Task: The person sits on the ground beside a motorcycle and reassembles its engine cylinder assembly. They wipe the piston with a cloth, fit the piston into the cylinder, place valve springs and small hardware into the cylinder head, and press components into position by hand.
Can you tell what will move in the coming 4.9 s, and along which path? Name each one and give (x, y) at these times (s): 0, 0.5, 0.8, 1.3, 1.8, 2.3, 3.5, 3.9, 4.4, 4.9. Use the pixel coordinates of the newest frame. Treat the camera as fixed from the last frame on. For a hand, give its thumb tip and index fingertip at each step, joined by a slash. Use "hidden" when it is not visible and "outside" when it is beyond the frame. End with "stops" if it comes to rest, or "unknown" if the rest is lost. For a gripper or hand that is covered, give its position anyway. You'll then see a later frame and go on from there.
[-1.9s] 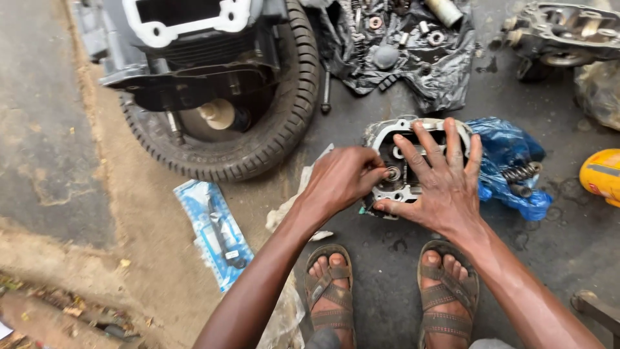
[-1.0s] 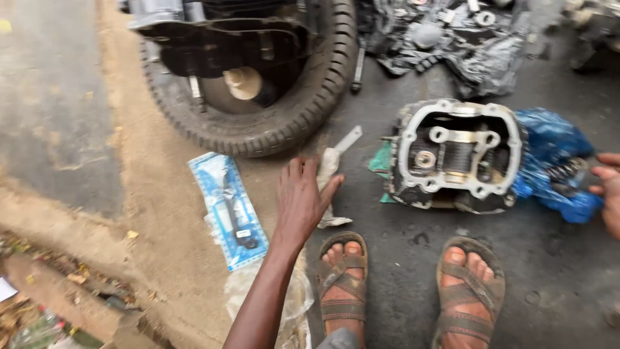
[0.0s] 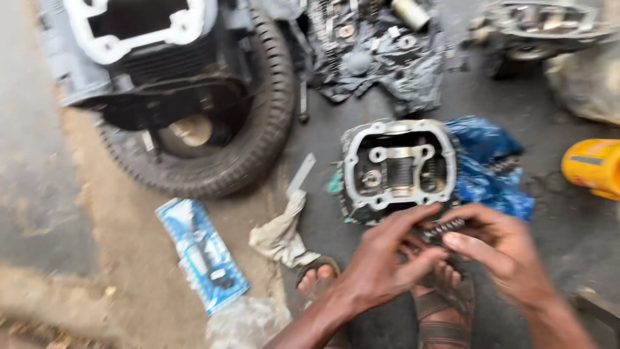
narrow valve spring: (443, 230) (397, 229) (357, 172) (366, 170) (361, 165) stops
round metal spring retainer: hidden hidden hidden hidden (522, 158) (550, 182) (565, 169) (545, 160) (563, 180) (522, 158)
blue plastic bag: (487, 167) (487, 167) (487, 167) (487, 167) (487, 167) (487, 167) (477, 159) (487, 158) (493, 147) (493, 147)
left hand: (435, 254)/(430, 205) (386, 234)/(389, 212) (357, 182)/(351, 166) (365, 179)/(357, 171) (354, 186)/(342, 151) (433, 159)/(444, 129) (524, 145)/(523, 141) (531, 127)/(534, 131) (503, 66)/(500, 71) (402, 27)/(413, 34)
right hand: (456, 239)/(447, 223) (421, 242)/(423, 216) (548, 154)/(544, 143) (505, 166)/(510, 150) (519, 164)/(536, 153) (559, 179)/(553, 167) (588, 173)/(570, 159) (562, 160)/(551, 149) (541, 177)/(549, 172) (527, 160)/(518, 146)

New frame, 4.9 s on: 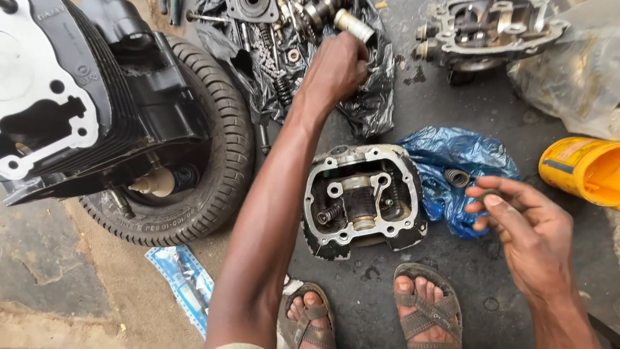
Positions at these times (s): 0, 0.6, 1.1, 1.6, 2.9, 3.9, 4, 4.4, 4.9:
round metal spring retainer: (487, 197) (479, 212) (467, 209) (414, 233) (375, 281) (372, 291) (370, 290) (374, 277) (383, 280)
left hand: (350, 63)/(364, 66) (344, 65)/(352, 67) (337, 74)/(331, 79) (347, 230)/(353, 216) (333, 323)/(343, 305) (349, 335)/(357, 303) (349, 332)/(357, 302) (333, 320)/(336, 308) (327, 316)/(336, 299)
right hand: (492, 200)/(483, 182) (482, 214)/(471, 197) (489, 216)/(467, 195) (434, 242)/(411, 222) (397, 295)/(382, 270) (399, 291)/(382, 269) (399, 291)/(382, 268) (398, 289)/(381, 268) (406, 290)/(388, 270)

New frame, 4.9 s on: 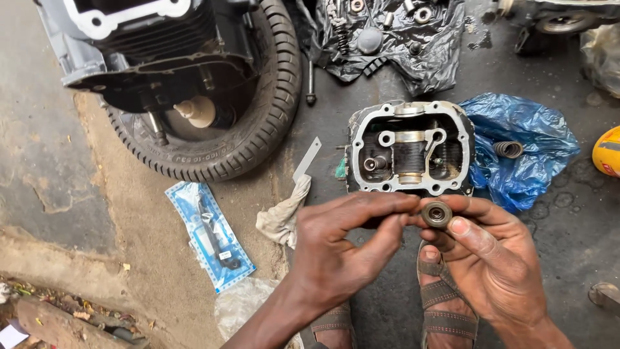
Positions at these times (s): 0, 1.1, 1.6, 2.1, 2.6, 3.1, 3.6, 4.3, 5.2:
wide valve spring: (508, 149) (508, 149) (508, 149) (508, 149) (508, 149) (507, 150) (506, 151) (392, 161) (379, 172)
round metal spring retainer: (437, 214) (427, 221) (421, 218) (420, 218) (406, 225) (380, 159) (360, 163) (332, 167) (375, 163)
left hand: (397, 219)/(413, 199) (410, 226)/(414, 205) (408, 219)/(407, 211) (403, 214)/(405, 211) (388, 222)/(391, 218) (371, 157)/(371, 156) (351, 160)/(355, 162) (321, 165)/(328, 165) (367, 161)/(369, 162)
right hand: (463, 224)/(444, 205) (457, 225)/(436, 212) (448, 217)/(431, 209) (447, 216)/(432, 209) (433, 222)/(422, 211) (411, 165)/(469, 106) (491, 154)/(527, 114) (392, 176)/(394, 144) (395, 167)/(442, 104)

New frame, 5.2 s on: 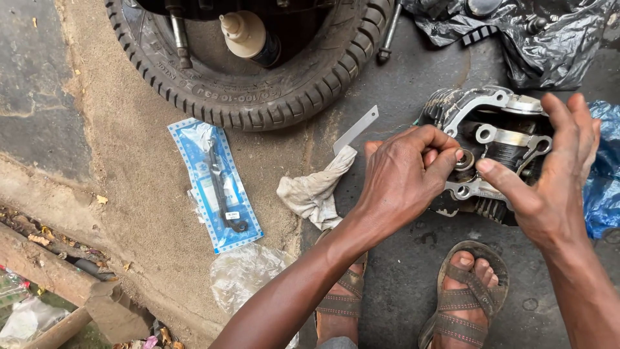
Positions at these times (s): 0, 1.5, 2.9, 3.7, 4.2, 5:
round metal spring retainer: (463, 160) (459, 168) (453, 164) (452, 171) (455, 169) (440, 150)
cylinder head with silver rim: (499, 155) (493, 155) (491, 150) (491, 156) (492, 158) (479, 129)
left hand: (455, 156)/(451, 156) (453, 166)/(421, 122) (442, 172)/(433, 97) (456, 171)/(434, 100) (455, 175)/(434, 96) (440, 158)/(420, 94)
right hand: (480, 168)/(551, 104) (465, 170)/(569, 104) (456, 175)/(558, 102) (459, 173)/(549, 104) (460, 168)/(549, 97) (458, 154)/(508, 87)

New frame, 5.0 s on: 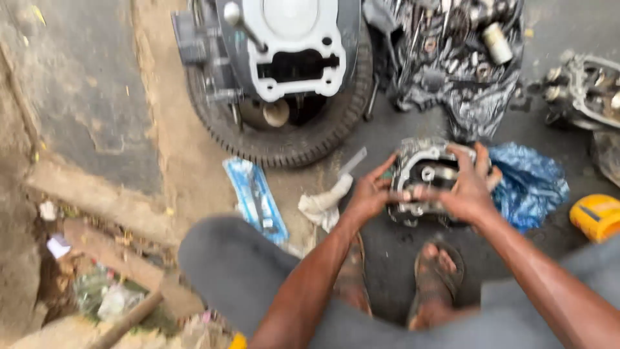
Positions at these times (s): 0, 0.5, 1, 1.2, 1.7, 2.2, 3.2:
round metal spring retainer: (407, 195) (415, 204) (414, 199) (417, 199) (416, 196) (419, 194) (422, 199)
left hand: (405, 202)/(394, 157) (412, 209)/(397, 164) (415, 203)/(398, 162) (417, 202)/(401, 159) (417, 192)/(396, 150) (416, 203)/(401, 158) (419, 204)/(400, 158)

